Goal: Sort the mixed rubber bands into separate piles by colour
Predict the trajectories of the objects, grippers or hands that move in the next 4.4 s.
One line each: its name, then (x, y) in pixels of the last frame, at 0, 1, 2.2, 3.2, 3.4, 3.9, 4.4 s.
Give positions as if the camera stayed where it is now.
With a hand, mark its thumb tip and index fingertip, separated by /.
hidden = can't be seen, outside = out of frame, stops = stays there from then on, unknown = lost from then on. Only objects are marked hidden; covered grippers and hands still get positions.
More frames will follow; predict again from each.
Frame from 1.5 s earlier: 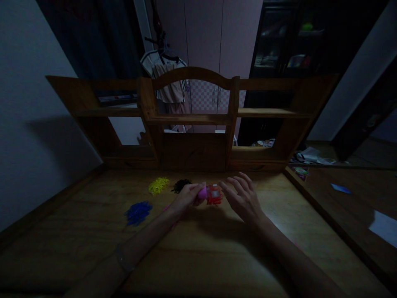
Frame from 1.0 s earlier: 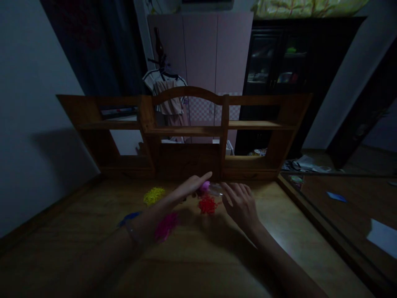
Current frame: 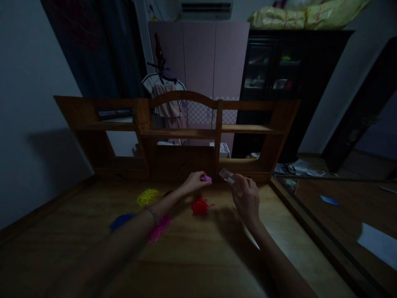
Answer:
small clear bottle: (228, 177) (186, 187) (159, 180) (151, 182) stops
purple bottle cap: (207, 180) (210, 188) stops
pinch of yellow rubber bands: hidden hidden (147, 184) (139, 182) (138, 181) (140, 181) (143, 182)
left hand: (212, 182)/(209, 180) (145, 187)/(151, 184) (145, 184)/(148, 182) (138, 182)/(139, 181) stops
right hand: (236, 186)/(236, 176) (182, 198)/(185, 194) (168, 180)/(165, 180) (157, 182)/(155, 180) stops

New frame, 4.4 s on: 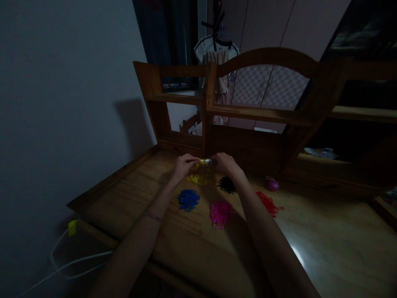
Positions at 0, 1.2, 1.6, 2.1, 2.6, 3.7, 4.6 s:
small clear bottle: (208, 162) (205, 162) (208, 161) (206, 161) (215, 156) (218, 153) (219, 153)
left hand: (199, 161)/(200, 160) (197, 155)/(197, 155) (197, 157)/(203, 155) (188, 152)/(189, 149) (191, 167)/(199, 162) (201, 168)/(208, 165) (204, 180)/(210, 179)
right hand: (215, 166)/(211, 162) (211, 171)/(205, 164) (213, 171)/(208, 163) (213, 170)/(207, 162) (223, 168)/(217, 157) (224, 165)/(220, 154) (225, 164)/(221, 154)

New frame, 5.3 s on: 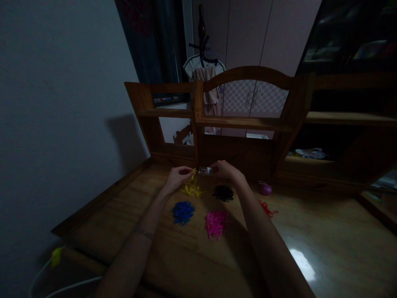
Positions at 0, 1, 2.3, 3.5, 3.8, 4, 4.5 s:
small clear bottle: (206, 171) (201, 171) (201, 170) (201, 166) (209, 160) stops
left hand: (194, 173)/(194, 172) (189, 169)/(193, 168) (193, 170)/(194, 169) (188, 167)/(187, 168) (191, 179)/(186, 183) (193, 192)/(190, 186) (190, 191)/(191, 187)
right hand: (218, 179)/(209, 171) (208, 180)/(201, 171) (210, 179)/(202, 169) (211, 176)/(203, 164) (218, 171)/(212, 159) stops

